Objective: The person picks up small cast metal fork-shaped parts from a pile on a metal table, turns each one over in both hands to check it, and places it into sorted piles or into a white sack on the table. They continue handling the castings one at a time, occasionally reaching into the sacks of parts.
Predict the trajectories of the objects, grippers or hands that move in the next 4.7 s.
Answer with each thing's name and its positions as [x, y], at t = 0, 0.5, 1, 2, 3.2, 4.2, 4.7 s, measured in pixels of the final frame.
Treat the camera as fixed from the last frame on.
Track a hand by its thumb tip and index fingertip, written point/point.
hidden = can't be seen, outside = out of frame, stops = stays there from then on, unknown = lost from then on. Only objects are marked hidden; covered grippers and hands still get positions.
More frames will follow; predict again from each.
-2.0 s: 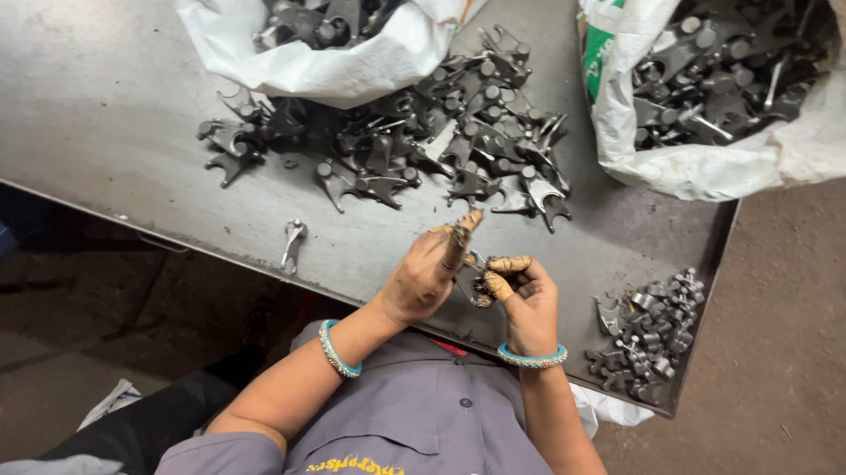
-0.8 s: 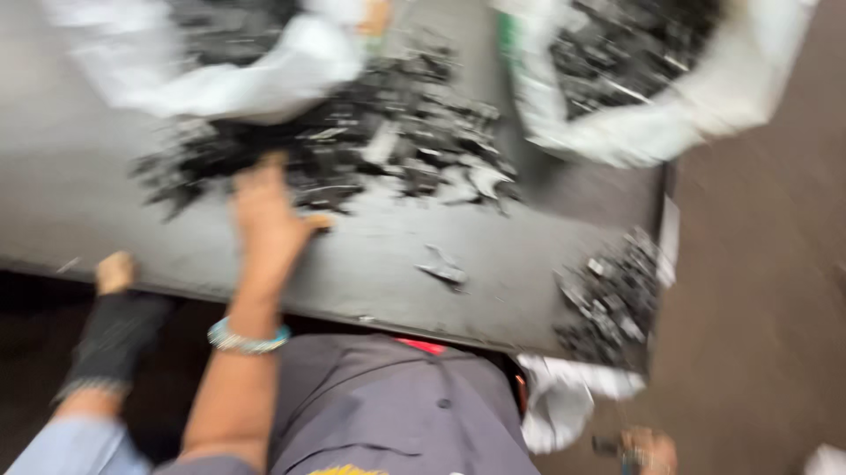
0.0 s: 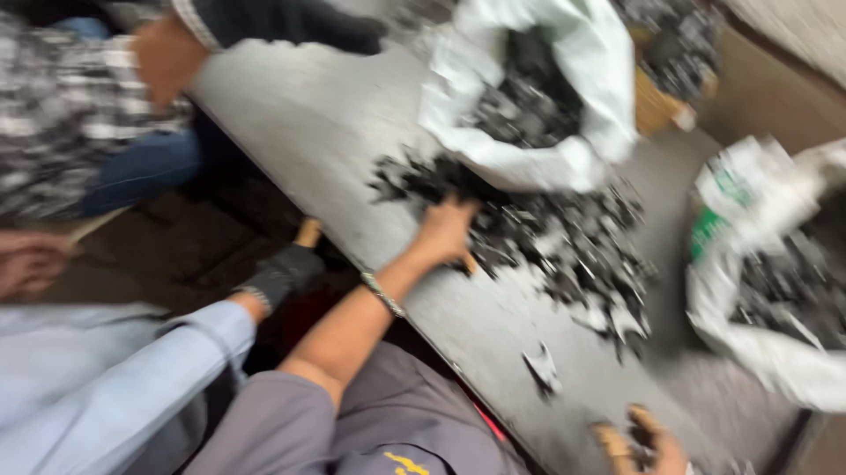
grey metal fork casting: hidden hidden hidden hidden [562, 380] [564, 332] [584, 366]
handful of metal fork castings: hidden hidden hidden hidden hidden [491, 317] [509, 351]
left hand: [470, 263]/[481, 202] [514, 272]/[525, 228] [541, 301]/[535, 253] [531, 345]/[541, 340] [502, 286]/[503, 281] [491, 287]/[503, 291] [517, 323]/[526, 329]
right hand: [617, 394]/[616, 376] [482, 230]/[493, 214] [476, 235]/[487, 212] [554, 393]/[578, 380] [559, 391]/[583, 375] [574, 354]/[589, 340] [584, 384]/[609, 385]

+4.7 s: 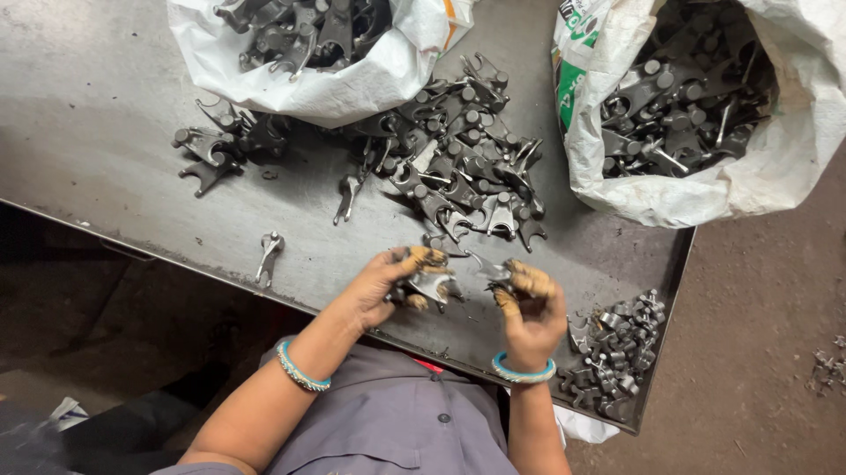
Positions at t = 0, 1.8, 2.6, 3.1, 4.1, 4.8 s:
grey metal fork casting: [268, 257] [268, 257] [457, 286] [505, 298] hidden hidden
right hand: [500, 289]/[521, 282] [640, 447]/[646, 459] [452, 293]/[474, 274] [520, 296]/[512, 280] [496, 288]/[497, 266] [497, 255]/[513, 231]

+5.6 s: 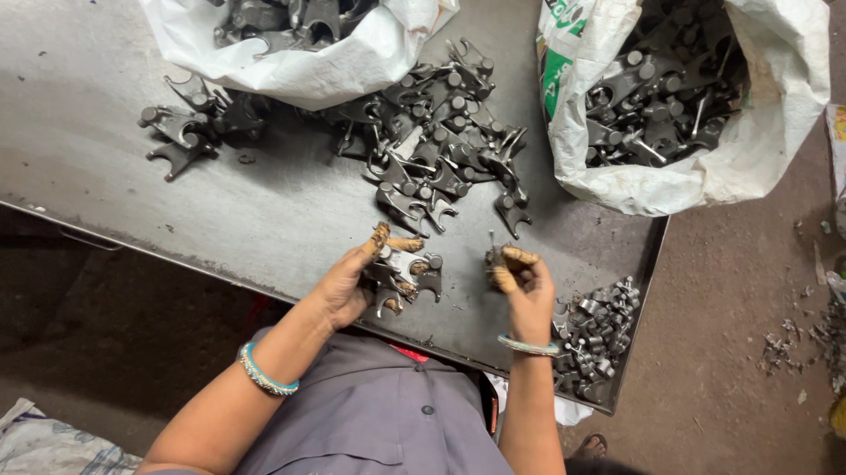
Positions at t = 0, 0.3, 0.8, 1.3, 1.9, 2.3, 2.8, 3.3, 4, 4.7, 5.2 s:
white woven sack with orange print: [297, 46] [297, 46] [297, 46] [297, 46] [297, 46] [297, 46] [297, 46] [297, 46] outside outside outside
handful of metal fork castings: [400, 277] [414, 282] [410, 278] [417, 282] [423, 288] [415, 280] [416, 288] [385, 265] hidden hidden hidden
grey metal fork casting: [496, 260] [494, 279] hidden hidden hidden hidden hidden hidden hidden hidden hidden
dark metal fork casting: [512, 215] [512, 215] [510, 211] [497, 262] hidden hidden hidden hidden hidden hidden hidden
grey metal fork casting: hidden hidden hidden [512, 187] [521, 193] [511, 219] [505, 265] [399, 237] hidden hidden hidden
left hand: [379, 239]/[406, 244] [403, 248]/[431, 249] [400, 247]/[429, 255] [404, 249]/[436, 255] [410, 260]/[441, 254] [395, 256]/[432, 249] [400, 263]/[435, 253] [376, 227]/[393, 210] outside outside outside
right hand: [497, 269]/[506, 254] [506, 282]/[495, 267] [498, 228]/[506, 197] [489, 276]/[505, 257] [503, 208]/[528, 183] [515, 235]/[535, 219] [523, 284]/[509, 275] [414, 257]/[417, 233] [411, 45]/[437, 40] [440, 23]/[438, 1] outside

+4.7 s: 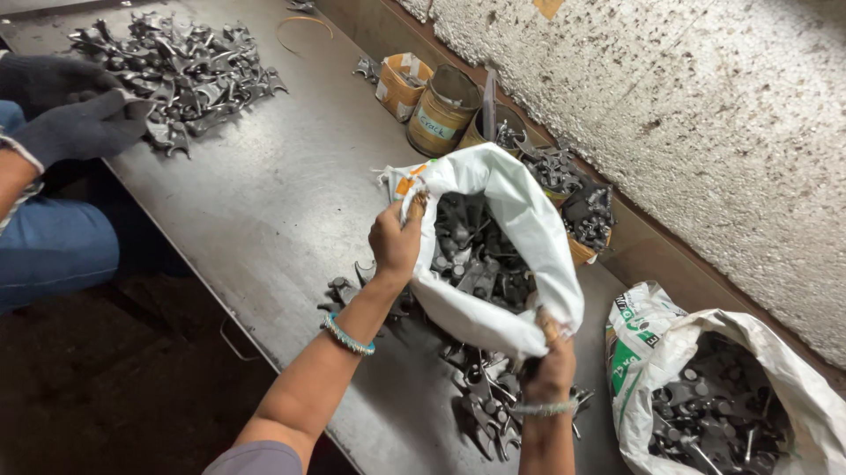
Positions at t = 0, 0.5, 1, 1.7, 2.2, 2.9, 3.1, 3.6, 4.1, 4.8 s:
white woven sack with orange print: [486, 251] [511, 199] [486, 216] [486, 216] [494, 220] [474, 302] stops
heap of metal fork castings: [492, 393] [492, 393] [492, 393] [469, 420] [490, 433] stops
grey metal fork casting: hidden hidden hidden hidden hidden [480, 464] outside outside hidden hidden
left hand: [424, 197]/[414, 201] [454, 113]/[445, 115] [401, 252]/[382, 237] [417, 407]/[430, 338] [509, 306]/[522, 253] [462, 442]/[461, 417] outside/[456, 459] outside outside outside
right hand: [547, 313]/[547, 297] [586, 226]/[582, 221] [502, 323]/[535, 300] [469, 395]/[474, 371] [463, 318]/[497, 316] outside outside outside outside outside

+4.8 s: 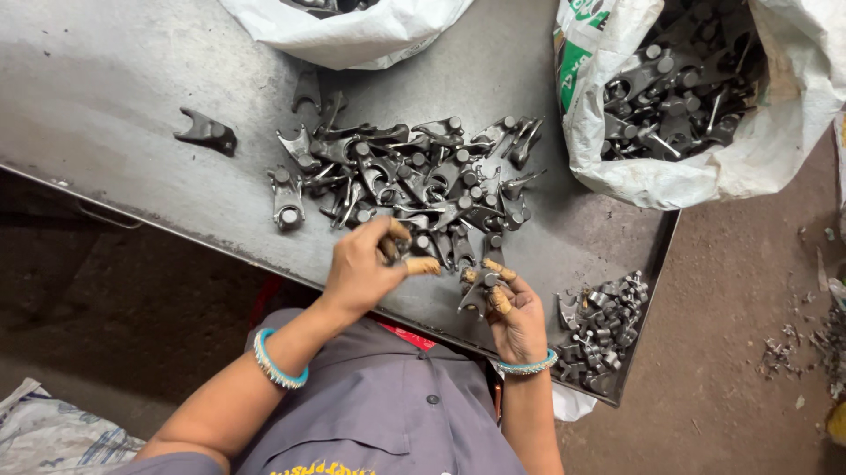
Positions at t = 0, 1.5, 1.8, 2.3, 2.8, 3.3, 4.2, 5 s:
handful of metal fork castings: hidden [418, 287] [403, 285] [422, 296] [406, 288] [421, 298] [391, 282] [379, 178]
grey metal fork casting: hidden hidden hidden [502, 229] [508, 272] [474, 262] [487, 277] hidden
left hand: [422, 265]/[402, 241] [412, 238]/[447, 270] [400, 238]/[432, 264] [428, 250]/[455, 266] [401, 245]/[433, 261] [415, 250]/[452, 266] [391, 240]/[422, 246] [333, 131]/[396, 130]
right hand: [495, 292]/[491, 264] [504, 235]/[516, 208] [527, 243]/[545, 230] [485, 242]/[506, 215] [499, 272]/[515, 273] [486, 259]/[488, 249] [501, 282]/[506, 259] [466, 221]/[448, 190]

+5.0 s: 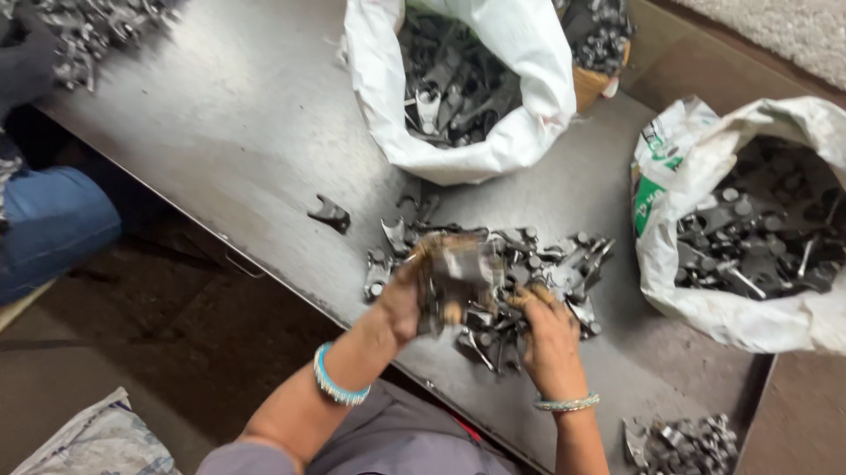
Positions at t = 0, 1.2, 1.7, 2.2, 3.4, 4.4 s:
dark metal fork casting: [526, 298] [512, 339] [462, 338] [486, 346] hidden hidden
grey metal fork casting: hidden hidden [561, 320] [587, 343] [551, 362] hidden
handful of metal fork castings: hidden hidden hidden hidden [479, 332] [472, 355]
left hand: [427, 238]/[478, 241] [487, 320]/[504, 328] [481, 359]/[472, 339] [500, 358]/[495, 354] [489, 324]/[491, 324] [472, 319]/[491, 329]
right hand: [531, 330]/[517, 298] [542, 347]/[535, 335] [538, 324]/[563, 317] [593, 357]/[604, 338] [582, 368]/[558, 359] [559, 384]/[573, 355]

